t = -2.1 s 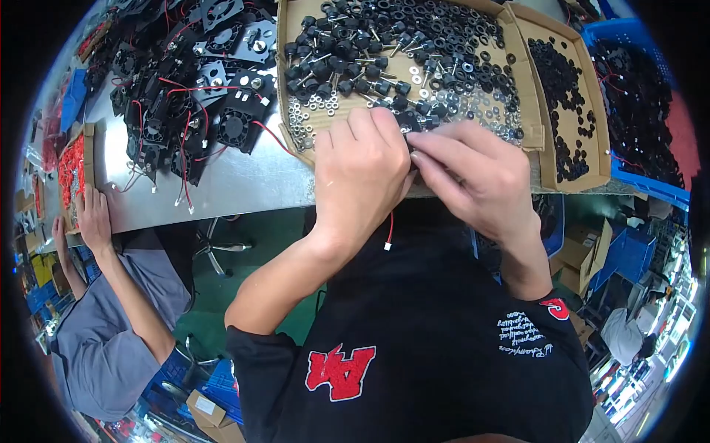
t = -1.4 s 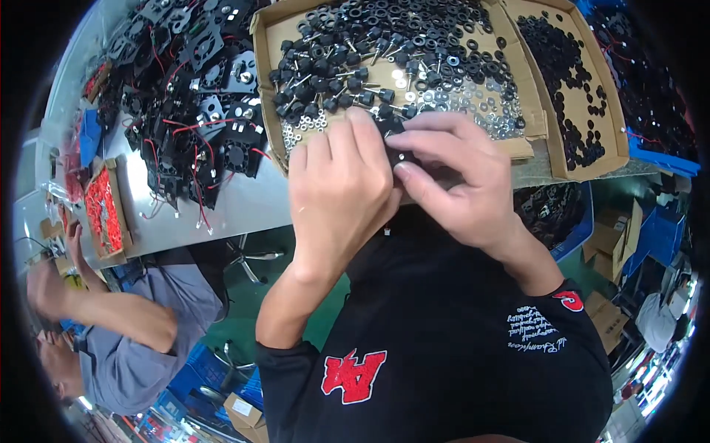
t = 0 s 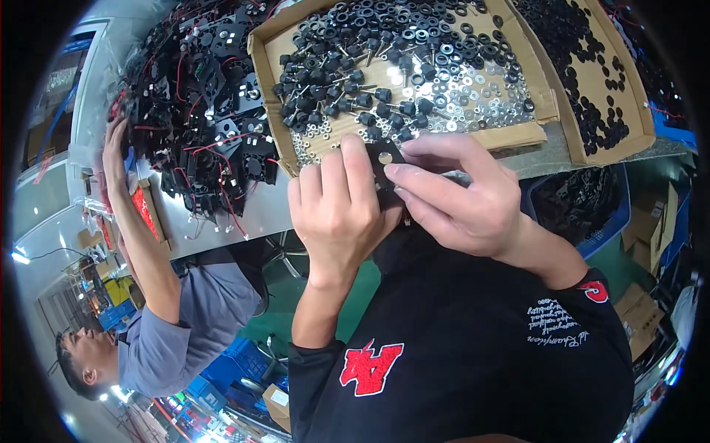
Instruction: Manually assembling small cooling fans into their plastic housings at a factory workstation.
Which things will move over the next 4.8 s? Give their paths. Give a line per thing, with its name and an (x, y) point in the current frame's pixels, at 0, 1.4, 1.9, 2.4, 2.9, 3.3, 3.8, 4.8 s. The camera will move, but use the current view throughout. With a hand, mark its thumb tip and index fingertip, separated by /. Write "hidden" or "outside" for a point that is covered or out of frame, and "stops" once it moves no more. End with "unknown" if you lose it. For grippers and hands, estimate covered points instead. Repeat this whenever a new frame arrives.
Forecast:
black fan mounting plate assembly with red wire: (384, 175) (403, 152) (405, 151) (408, 156) (404, 168) (340, 217) (337, 190) (371, 194)
left hand: (386, 177)/(351, 133) (407, 161)/(376, 154) (407, 160)/(376, 149) (385, 149)/(374, 149) (376, 166)/(364, 159) (360, 208)/(314, 189) (351, 190)/(313, 172) (381, 202)/(351, 199)
right hand: (412, 189)/(399, 167) (424, 158)/(406, 137) (419, 161)/(401, 147) (410, 150)/(399, 133) (437, 145)/(431, 128) (362, 145)/(366, 134) (368, 144)/(379, 137) (381, 131)/(385, 125)

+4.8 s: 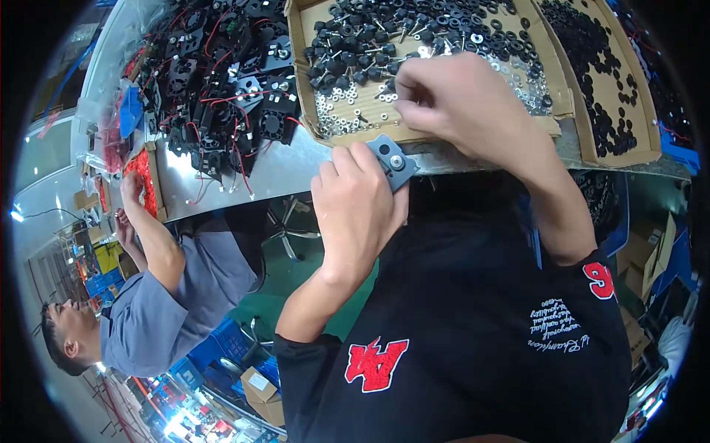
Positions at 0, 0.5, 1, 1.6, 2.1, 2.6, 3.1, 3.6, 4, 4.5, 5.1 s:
black fan mounting plate assembly with red wire: (387, 166) (394, 167) (391, 173) (405, 174) (409, 171) (410, 171) (410, 168) (412, 164) (416, 164) (418, 167) (415, 171)
small silver nut: hidden (399, 163) (403, 168) (414, 169) (411, 169) (419, 170) (417, 171) (418, 171) stops
left hand: (396, 176)/(367, 167) (404, 180)/(371, 171) (409, 188)/(368, 148) (416, 192)/(377, 151) (418, 194)/(380, 154) (421, 191)/(381, 152) (414, 195)/(380, 153) (417, 196)/(381, 153) (417, 195)/(382, 152) stops
right hand: (411, 100)/(414, 96) (418, 163)/(406, 151) (417, 169)/(413, 156) (450, 155)/(437, 144) (420, 169)/(414, 156) (435, 173)/(419, 158) (430, 168)/(422, 158) (426, 172)/(425, 158) (435, 167)/(433, 150) (435, 166)/(426, 148) (486, 70)/(493, 57)

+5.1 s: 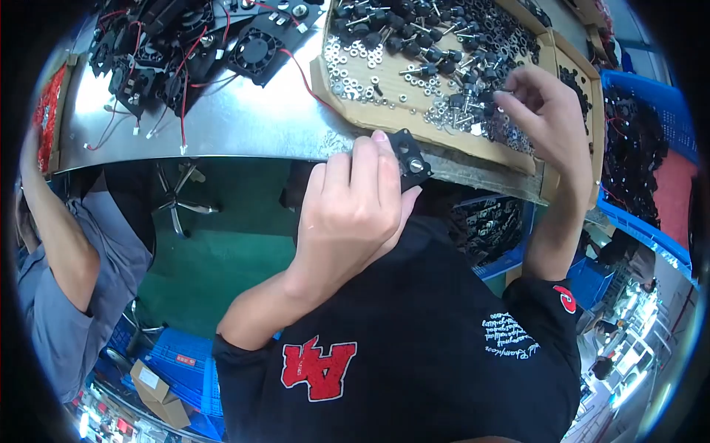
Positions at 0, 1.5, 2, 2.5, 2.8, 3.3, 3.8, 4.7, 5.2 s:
left hand: (401, 188)/(378, 137) (400, 191)/(378, 136) (401, 192)/(377, 135) (395, 193)/(379, 133) (405, 190)/(379, 134) (407, 188)/(382, 131) (408, 188)/(382, 130) (403, 170)/(386, 144) (401, 170)/(384, 146)
right hand: (505, 95)/(514, 88) (436, 172)/(429, 156) (425, 175)/(427, 158) (431, 189)/(435, 156) (444, 194)/(455, 133) (438, 189)/(454, 120) (457, 186)/(478, 140) (451, 183)/(443, 165) (453, 172)/(452, 156)

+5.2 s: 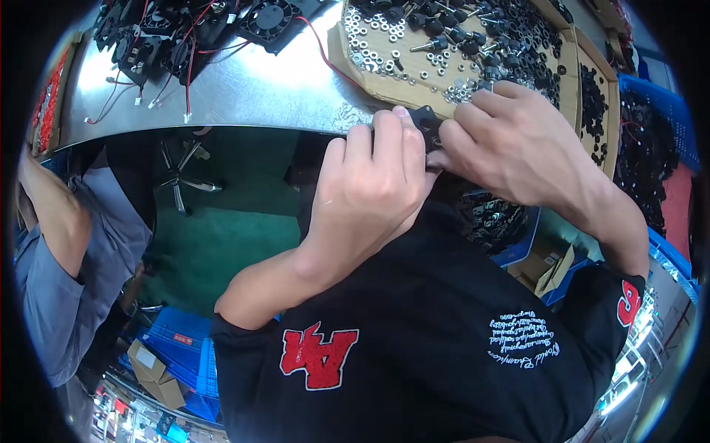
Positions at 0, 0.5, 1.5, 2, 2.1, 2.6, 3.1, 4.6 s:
left hand: (416, 151)/(400, 125) (422, 155)/(404, 123) (423, 161)/(404, 119) (411, 166)/(400, 113) (410, 168)/(399, 113) (410, 167)/(401, 113) (414, 163)/(400, 110) (415, 162)/(399, 104)
right hand: (469, 157)/(468, 141) (460, 156)/(467, 142) (467, 154)/(458, 135) (460, 152)/(456, 132) (456, 160)/(454, 142) (461, 159)/(458, 142) (464, 154)/(456, 138) (457, 141)/(475, 119)

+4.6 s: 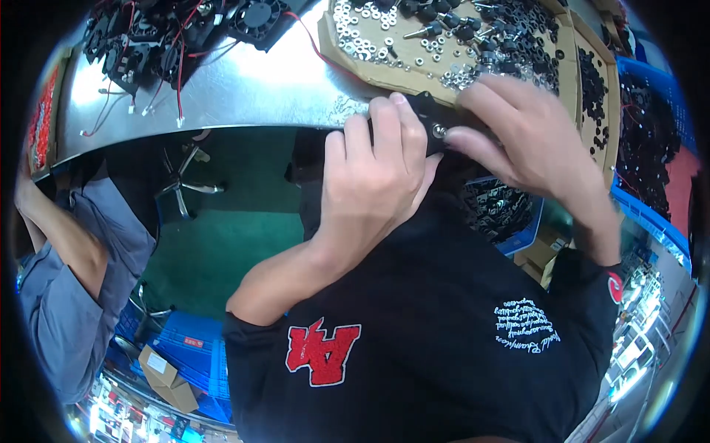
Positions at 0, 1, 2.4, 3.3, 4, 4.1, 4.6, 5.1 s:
black fan mounting plate assembly with red wire: (430, 126) (401, 131) (437, 160) (434, 166) (440, 178) (440, 179) (437, 155) (420, 140)
small silver nut: (439, 131) (401, 126) (458, 172) hidden hidden hidden hidden (425, 139)
left hand: (416, 154)/(396, 95) (395, 147)/(386, 90) (396, 169)/(408, 135) (406, 162)/(407, 125) (409, 173)/(412, 133) (413, 181)/(413, 136) (405, 168)/(403, 120) (395, 161)/(388, 108)
right hand: (457, 131)/(475, 107) (438, 144)/(435, 94) (479, 178)/(474, 160) (464, 166)/(479, 155) (480, 170)/(481, 160) (485, 173)/(480, 163) (472, 150)/(474, 129) (481, 153)/(463, 118)

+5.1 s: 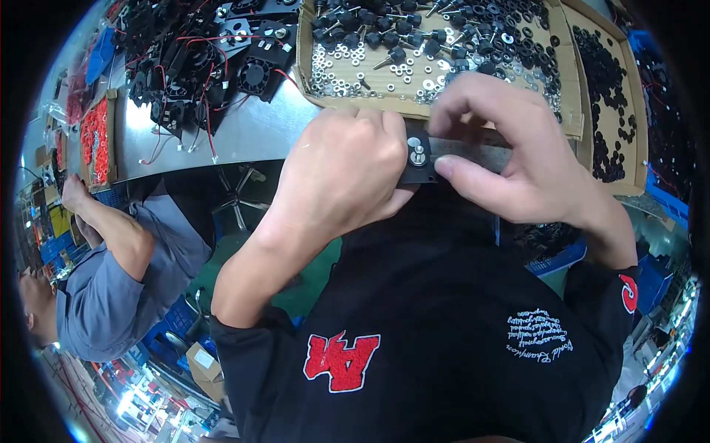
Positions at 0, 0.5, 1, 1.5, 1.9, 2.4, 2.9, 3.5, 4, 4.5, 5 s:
black fan mounting plate assembly with red wire: (413, 158) (412, 156) (427, 157) (429, 147) (429, 156) (429, 173) (427, 160) (439, 96) (450, 98) (444, 208) (433, 213)
small silver nut: (417, 157) (419, 153) (427, 150) (433, 148) hidden hidden hidden hidden hidden (468, 194) (457, 198)
left hand: (393, 180)/(377, 134) (412, 164)/(381, 136) (409, 173)/(398, 127) (414, 164)/(395, 136) (414, 160)/(396, 137) (420, 174)/(406, 132) (415, 168)/(391, 133) (422, 106)/(412, 68) (465, 144)/(426, 56) (461, 231)/(461, 177) (452, 223)/(439, 163)
right hand: (458, 163)/(434, 133) (469, 186)/(442, 92) (442, 163)/(431, 108) (447, 162)/(443, 108) (450, 157)/(440, 142) (443, 152)/(444, 144) (464, 141)/(455, 128) (459, 77)/(459, 58) (474, 95)/(484, 125) (473, 212)/(457, 167) (455, 210)/(448, 169)

